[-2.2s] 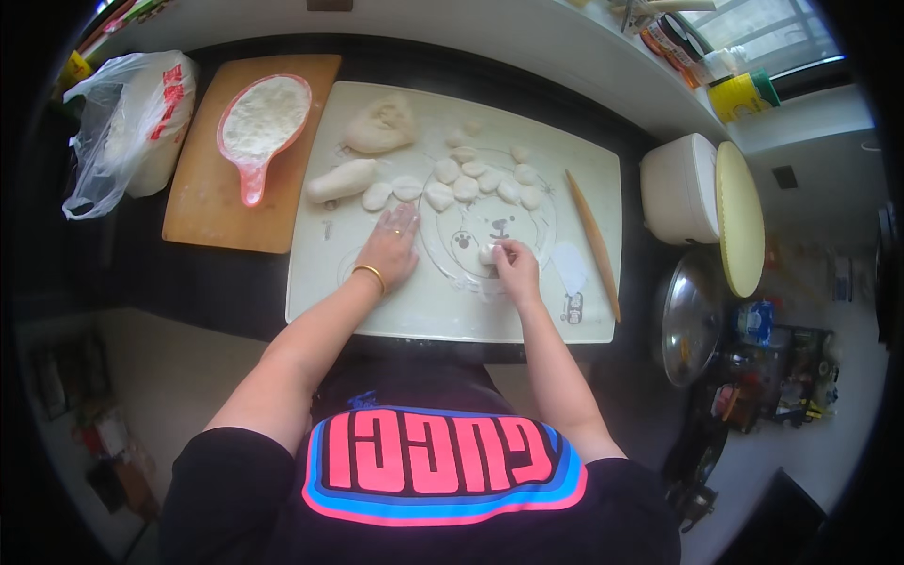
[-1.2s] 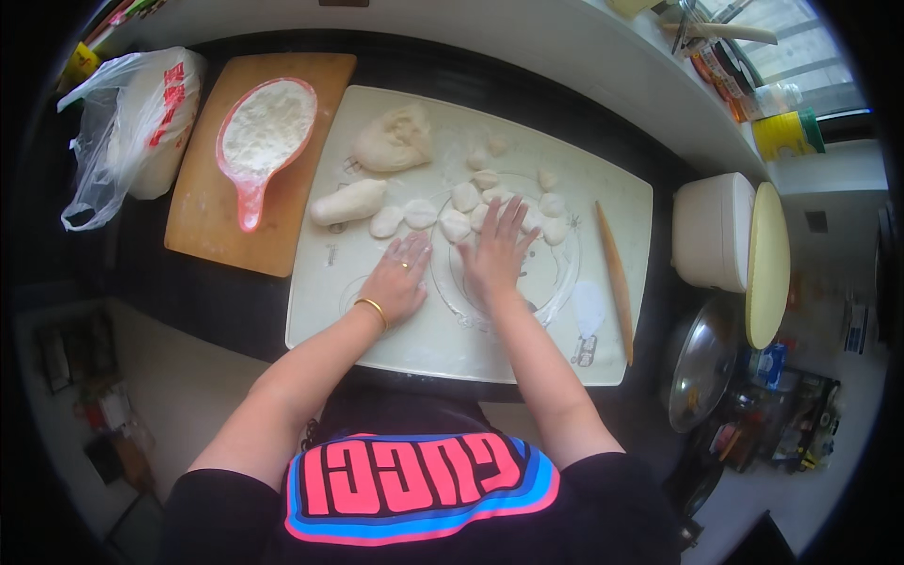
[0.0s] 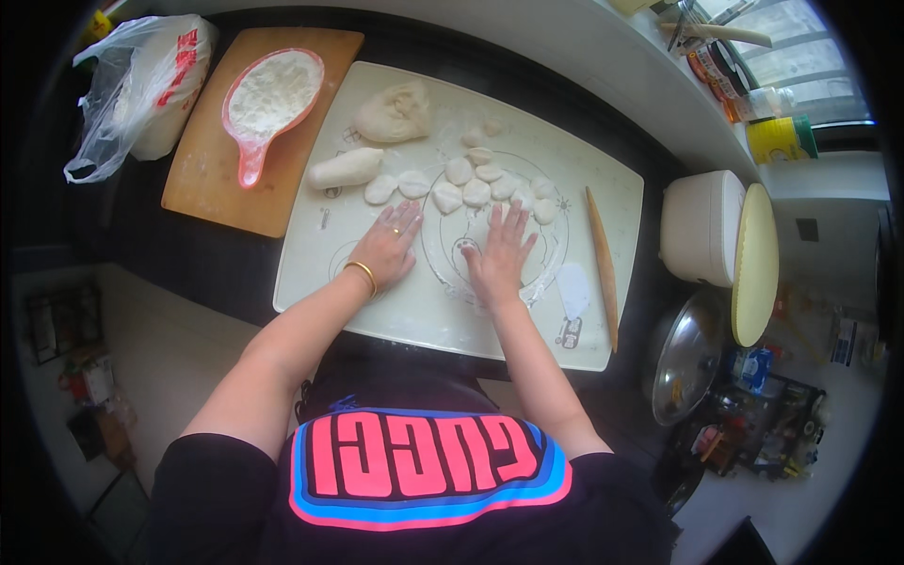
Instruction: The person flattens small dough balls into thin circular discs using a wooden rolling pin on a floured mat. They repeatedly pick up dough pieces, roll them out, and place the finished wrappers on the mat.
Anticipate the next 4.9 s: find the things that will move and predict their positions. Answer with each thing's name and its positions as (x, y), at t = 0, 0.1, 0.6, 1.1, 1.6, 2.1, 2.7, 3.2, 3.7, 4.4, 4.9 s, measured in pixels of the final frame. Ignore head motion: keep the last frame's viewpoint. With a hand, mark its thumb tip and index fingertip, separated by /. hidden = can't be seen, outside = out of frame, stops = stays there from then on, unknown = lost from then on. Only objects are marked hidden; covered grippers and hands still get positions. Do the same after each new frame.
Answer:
small dough piece: (548, 187) (550, 191) (559, 212) stops
small dough piece: (479, 155) (479, 155) (479, 155) (479, 155) (477, 155) (478, 285) (488, 299) (459, 275) hidden hidden (537, 224)
right hand: (463, 248)/(500, 206) (447, 244)/(490, 199) (495, 228)/(531, 205) (496, 283)/(522, 249) (474, 161)/(486, 143) (475, 295)/(479, 275) (491, 310)/(497, 291) (457, 294)/(464, 267) (420, 278)/(456, 225) (520, 240)/(544, 214) (462, 156)/(469, 145)

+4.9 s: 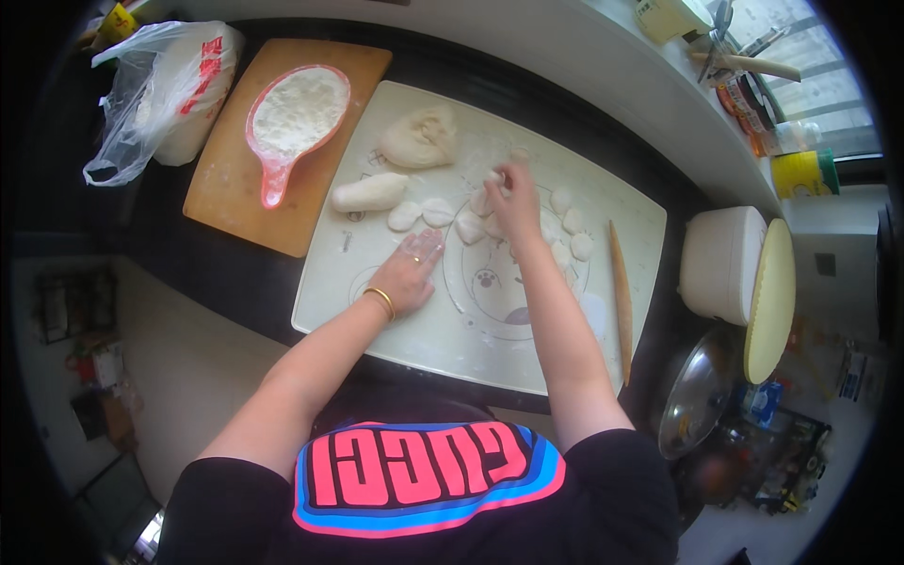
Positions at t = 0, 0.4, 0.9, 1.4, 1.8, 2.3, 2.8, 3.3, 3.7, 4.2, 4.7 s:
small dough piece: (494, 177) (484, 302) hidden hidden hidden hidden hidden hidden hidden hidden hidden
small dough piece: (520, 155) (520, 155) (520, 155) (520, 155) (520, 155) (512, 205) (503, 258) (498, 270) (494, 279) (489, 290) hidden
small dough piece: (470, 226) (470, 226) (470, 226) (470, 226) (472, 215) (465, 212) (465, 212) (465, 212) (465, 212) (465, 212) (460, 183)
right hand: (488, 183)/(495, 171) (493, 304)/(506, 280) (454, 281)/(493, 239) (467, 331)/(479, 281) (448, 290)/(467, 240) (507, 172)/(519, 147) (504, 263)/(502, 249) (511, 265)/(538, 235) (471, 269)/(510, 229) (487, 302)/(509, 261) (447, 231)/(466, 190)

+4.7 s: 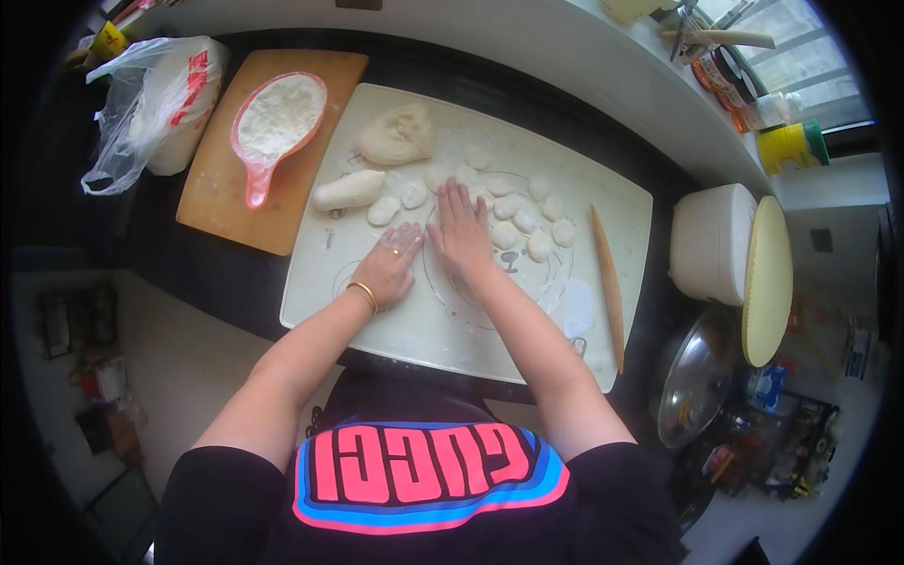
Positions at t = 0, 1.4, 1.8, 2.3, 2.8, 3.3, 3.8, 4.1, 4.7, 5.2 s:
wooden rolling pin: (610, 287) (610, 287) (610, 287) (610, 287) (610, 287) (610, 287) (610, 287) (604, 288) (576, 292) (558, 305)
small dough piece: (504, 234) (504, 234) (504, 234) (504, 234) (519, 223) stops
small dough piece: hidden hidden hidden hidden hidden hidden hidden (480, 185) (455, 246) (464, 274)
left hand: (406, 272)/(418, 237) (406, 274)/(417, 239) (406, 271)/(418, 236) (404, 267)/(414, 230) (444, 239)/(439, 195) (489, 178)/(486, 140) (496, 174)/(491, 137) (474, 240)/(475, 196) (453, 272)/(445, 227) (474, 314)/(469, 266)
right hand: (429, 226)/(446, 186) (457, 277)/(504, 232) (475, 274)/(513, 235) (434, 282)/(459, 236) (498, 242)/(526, 201) (518, 214)/(547, 175) (587, 261)/(612, 240) (597, 312)/(614, 298) (570, 333)/(584, 320) (558, 343)/(573, 330)

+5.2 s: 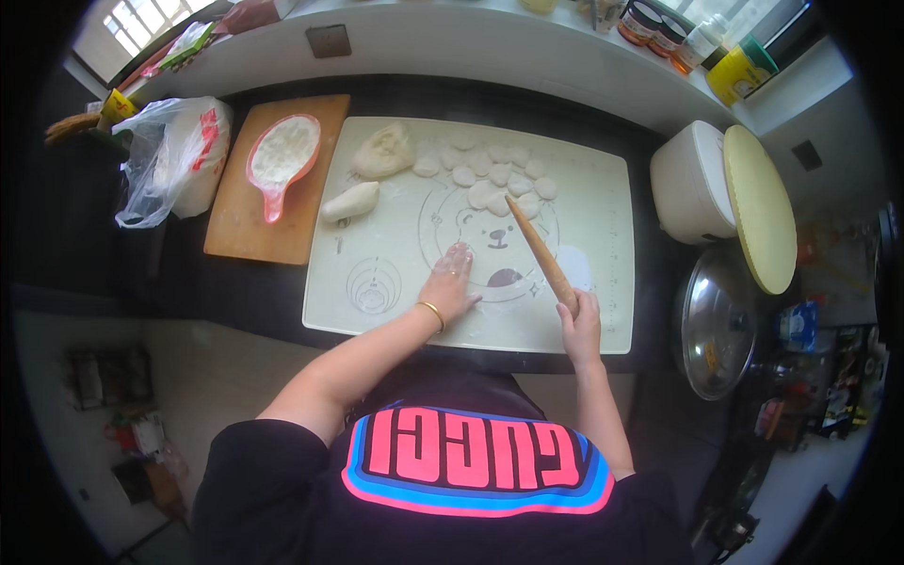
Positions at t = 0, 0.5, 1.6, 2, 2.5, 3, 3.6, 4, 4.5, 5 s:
wooden rolling pin: (549, 267) (481, 288) (468, 282) (470, 289) (469, 305) (471, 279) (476, 307) (478, 280) (478, 271) (473, 320)
small dough piece: (460, 258) (458, 275) (458, 275) (458, 275) (458, 275) (458, 275) (460, 279) (460, 287) stops
left hand: (478, 296)/(466, 253) (433, 294)/(424, 248) (416, 283)/(402, 248) (423, 266)/(414, 240) (429, 289)/(420, 253) (436, 245)/(429, 207) (456, 272)/(459, 251) (436, 252)/(427, 213) (440, 241)/(431, 205) (454, 275)/(447, 268)
right hand: (561, 306)/(572, 292) (504, 308)/(507, 285) (478, 292)/(498, 252) (496, 301)/(499, 284) (489, 322)/(498, 297) (478, 279)/(508, 241) (495, 318)/(500, 304) (492, 271)/(514, 238) (490, 262)/(512, 233) (488, 335)/(500, 315)

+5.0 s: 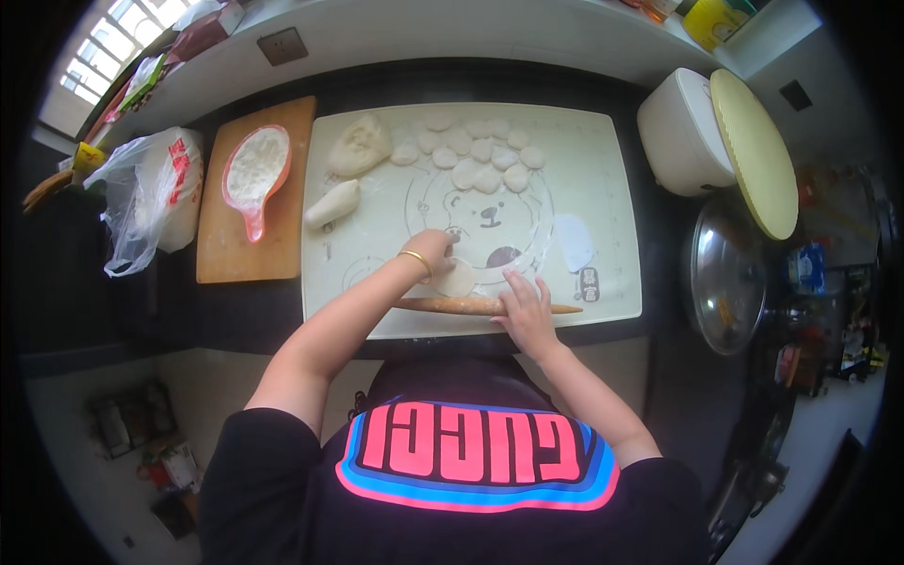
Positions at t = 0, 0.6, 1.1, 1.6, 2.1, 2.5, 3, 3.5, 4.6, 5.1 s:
wooden rolling pin: (477, 307) (467, 277) (466, 281) (474, 309) (472, 301) (471, 280) (537, 261) (520, 259) stops
small dough piece: (453, 277) (457, 277) (457, 277) (458, 282) (454, 287) (454, 287) (457, 290) (473, 273) (550, 223) (596, 170)
left hand: (452, 263)/(443, 257) (428, 227)/(422, 189) (435, 235)/(428, 198) (443, 273)/(440, 265) (430, 277)/(421, 248) (432, 263)/(425, 235) (452, 283)/(438, 265) (461, 272)/(464, 259) (539, 230)/(532, 215) (510, 200)/(511, 175)
right hand: (495, 319)/(504, 297) (488, 261)/(509, 237) (480, 276)/(504, 253) (487, 325)/(501, 305) (480, 316)/(493, 293) (483, 290)/(491, 267) (543, 278)/(556, 262) (481, 274)/(474, 267) (548, 221)/(548, 215) (559, 203)/(572, 173)

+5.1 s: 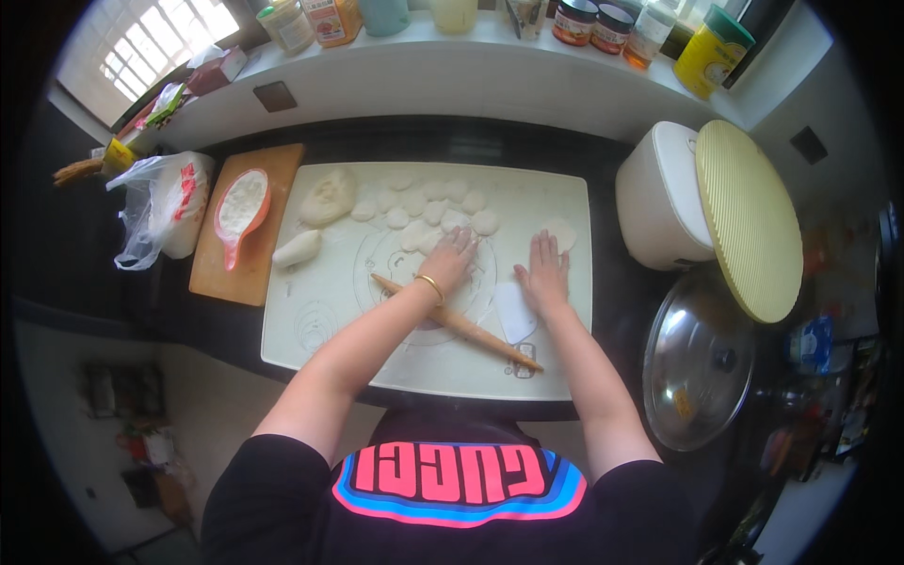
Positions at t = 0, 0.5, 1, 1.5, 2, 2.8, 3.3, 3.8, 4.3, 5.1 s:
small dough piece: (465, 240) (464, 264) (444, 275) (444, 275) (444, 275) (444, 275) (444, 275) (444, 275) (444, 275) hidden
small dough piece: (557, 236) (537, 230) (537, 239) (546, 274) (539, 301) (574, 331) (567, 278) (546, 244) (551, 211) (544, 215)
left hand: (467, 261)/(471, 236) (466, 281)/(468, 259) (373, 247)/(366, 240) (269, 197)/(268, 191) (261, 193)/(267, 191) (562, 264)/(577, 240) (551, 250)/(556, 224) (465, 294)/(468, 269) (442, 317)/(444, 291) (471, 308)/(468, 270)
right hand: (520, 267)/(538, 237) (530, 265)/(536, 234) (542, 235)/(554, 227) (559, 268)/(561, 265) (555, 297)/(554, 291) (586, 327)/(585, 327) (577, 275)/(574, 272) (528, 263)/(543, 233) (525, 231)/(543, 203) (476, 344)/(478, 321)

